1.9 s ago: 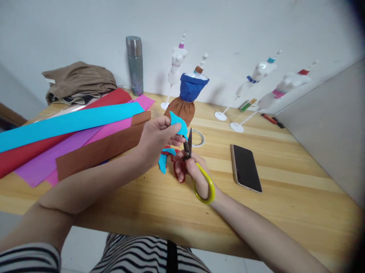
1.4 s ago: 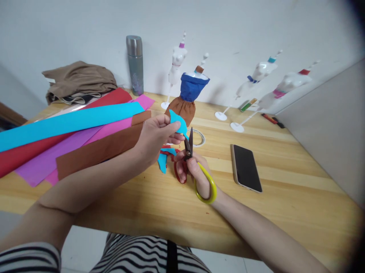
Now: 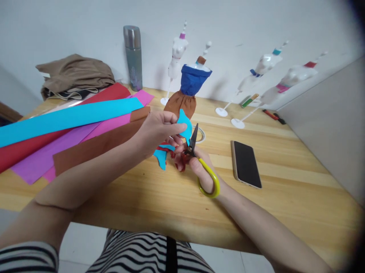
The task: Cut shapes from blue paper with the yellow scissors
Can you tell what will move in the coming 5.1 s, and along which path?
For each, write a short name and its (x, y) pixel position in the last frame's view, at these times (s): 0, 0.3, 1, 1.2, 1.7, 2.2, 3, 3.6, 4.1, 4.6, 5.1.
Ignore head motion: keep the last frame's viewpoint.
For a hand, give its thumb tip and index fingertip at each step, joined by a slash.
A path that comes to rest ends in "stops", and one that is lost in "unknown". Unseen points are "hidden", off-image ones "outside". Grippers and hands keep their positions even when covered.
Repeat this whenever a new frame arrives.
yellow and red handled scissors: (191, 152) (191, 151) (193, 149) (196, 146) (197, 146) (202, 142) (206, 142) (217, 136) (205, 137) (203, 139) (211, 132)
small blue paper cutout: (185, 126) (185, 126) (185, 127) (186, 127) (187, 131) (187, 134) (190, 136) (188, 147) (188, 153) (189, 155) (193, 149)
left hand: (187, 126)/(180, 132) (187, 127)/(180, 132) (187, 126)/(182, 132) (186, 128)/(183, 132) (190, 134)/(185, 136) (194, 141)/(181, 139) (199, 141)/(188, 139) (188, 149)/(185, 153) (190, 157)/(182, 157) (188, 159)/(184, 158) (194, 153)/(189, 155)
right hand: (189, 159)/(177, 159) (188, 156)/(177, 155) (191, 151)/(179, 152) (192, 149)/(181, 151) (193, 147)/(185, 156) (201, 142)/(189, 151) (194, 148)/(192, 150) (194, 142)/(200, 134) (183, 149)/(193, 141) (188, 150)/(190, 139) (194, 144)/(195, 132)

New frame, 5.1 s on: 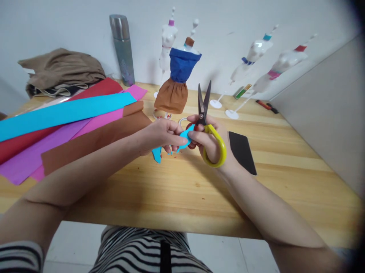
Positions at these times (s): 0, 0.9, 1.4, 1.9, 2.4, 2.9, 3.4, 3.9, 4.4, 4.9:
yellow and red handled scissors: (202, 120) (206, 118) (212, 114) (209, 117) (219, 118) (212, 120) (203, 120) (206, 121) (189, 131) (186, 135)
small blue paper cutout: (185, 138) (187, 136) (193, 129) (189, 134) (195, 127) (187, 128) (183, 119) (184, 123) (175, 105) (174, 104)
left hand: (187, 142)/(182, 144) (187, 143)/(182, 144) (181, 126)/(181, 134) (176, 125)/(186, 126) (205, 121)/(188, 138) (191, 132)/(186, 136) (186, 122)/(181, 127) (187, 128)/(184, 129) (178, 110)/(171, 114) (174, 108)/(172, 113)
right hand: (187, 133)/(187, 121) (186, 132)/(189, 120) (200, 114)/(194, 118) (188, 132)/(191, 120) (191, 129)/(201, 116) (187, 130)/(193, 121) (187, 127)/(188, 124) (181, 131)/(189, 123) (187, 139)/(173, 135) (182, 144)/(171, 140)

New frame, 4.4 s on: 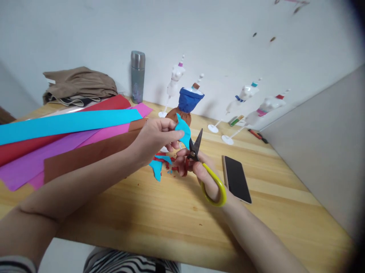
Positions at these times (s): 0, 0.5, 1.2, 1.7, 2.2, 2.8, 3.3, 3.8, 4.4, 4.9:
yellow and red handled scissors: (193, 155) (190, 159) (214, 147) (211, 148) (219, 147) (213, 149) (212, 148) (212, 147) (214, 146) (208, 148)
small blue paper cutout: (183, 132) (182, 131) (188, 140) (193, 161) (197, 151) (191, 152) (193, 151) (192, 151) (192, 155) (187, 158)
left hand: (185, 136)/(179, 139) (181, 133)/(180, 139) (184, 141)/(183, 148) (187, 165)/(189, 163) (191, 150)/(190, 156) (193, 158)/(187, 156) (195, 162)/(188, 160) (193, 161)/(188, 162) (194, 140)/(186, 156) (187, 162)/(184, 163)
right hand: (192, 163)/(178, 157) (188, 167)/(175, 161) (205, 149)/(195, 147) (192, 158)/(193, 148) (194, 153)/(201, 144) (188, 154)/(195, 144) (189, 154)/(197, 144) (189, 154)/(196, 143) (191, 152)/(195, 142) (184, 155)/(192, 146)

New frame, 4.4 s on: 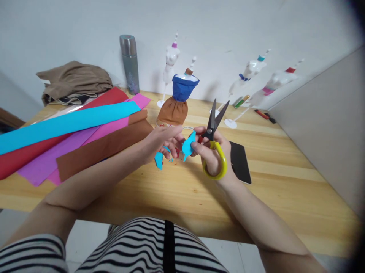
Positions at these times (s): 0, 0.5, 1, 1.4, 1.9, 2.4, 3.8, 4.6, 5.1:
yellow and red handled scissors: (209, 134) (204, 137) (202, 138) (200, 135) (202, 136) (209, 135) (189, 140) (182, 146) (181, 147)
small blue paper cutout: (188, 145) (184, 148) (182, 151) (187, 144) (189, 155) (189, 145) (174, 118) (171, 113) (172, 116)
left hand: (189, 130)/(183, 146) (184, 151)/(181, 153) (179, 153)/(178, 153) (177, 139)/(178, 146) (181, 158)/(180, 157) (193, 150)/(183, 155) (178, 122)/(170, 126) (172, 117)/(167, 123) (172, 119)/(168, 126)
right hand: (187, 142)/(192, 132) (180, 146)/(189, 136) (180, 146)/(187, 136) (191, 135)/(187, 137) (184, 146)/(186, 140) (184, 144)/(194, 134) (187, 145)/(174, 142) (180, 155)/(166, 146) (176, 154)/(167, 149)

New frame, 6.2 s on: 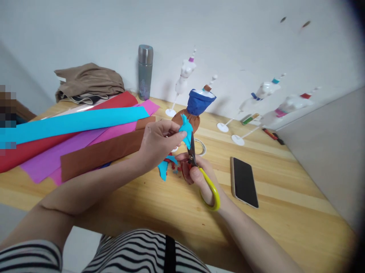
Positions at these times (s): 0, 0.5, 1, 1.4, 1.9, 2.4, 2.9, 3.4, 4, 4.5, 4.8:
yellow and red handled scissors: (192, 160) (210, 151) (219, 149) (232, 152) (227, 154) (224, 151) (227, 148) (221, 148) (213, 147) stops
small blue paper cutout: (186, 130) (188, 132) (199, 164) (204, 154) (201, 153) (199, 158) (202, 157) (201, 151) (190, 162) (191, 156) (193, 157)
left hand: (186, 134)/(183, 139) (186, 134)/(183, 141) (188, 168)/(191, 169) (188, 141)/(189, 146) (207, 162)/(197, 162) (202, 163)/(194, 165) (206, 169)/(194, 165) (189, 151)/(184, 162) (198, 152)/(186, 161) (197, 158)/(186, 161) (200, 151)/(190, 162)
right hand: (188, 166)/(175, 162) (207, 153)/(190, 150) (199, 159)/(198, 147) (200, 153)/(209, 144) (196, 155)/(205, 145) (196, 155)/(204, 142) (199, 153)/(207, 141) (205, 151)/(204, 140) (194, 159)/(197, 144) (196, 152)/(196, 141) (195, 156)/(197, 142)

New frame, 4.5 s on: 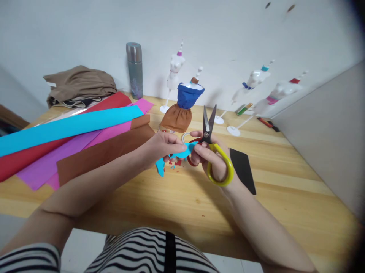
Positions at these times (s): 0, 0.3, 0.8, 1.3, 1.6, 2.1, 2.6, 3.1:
yellow and red handled scissors: (206, 138) (205, 138) (203, 140) (199, 142) (188, 151) (196, 144) (204, 141) (198, 144)
small blue paper cutout: (184, 151) (186, 151) (185, 155) (185, 138) (183, 135) (184, 139) (184, 155) (180, 158)
left hand: (189, 151)/(179, 156) (193, 144)/(184, 156) (186, 155)/(182, 157) (193, 144)/(181, 146) (187, 140)/(179, 145) (181, 141)/(179, 147) (181, 156)/(179, 157) (178, 159)/(174, 161)
right hand: (188, 146)/(189, 136) (188, 151)/(190, 136) (186, 153)/(188, 139) (195, 146)/(184, 147) (186, 155)/(175, 154) (195, 146)/(182, 149) (184, 151)/(187, 136) (180, 157)/(183, 143)

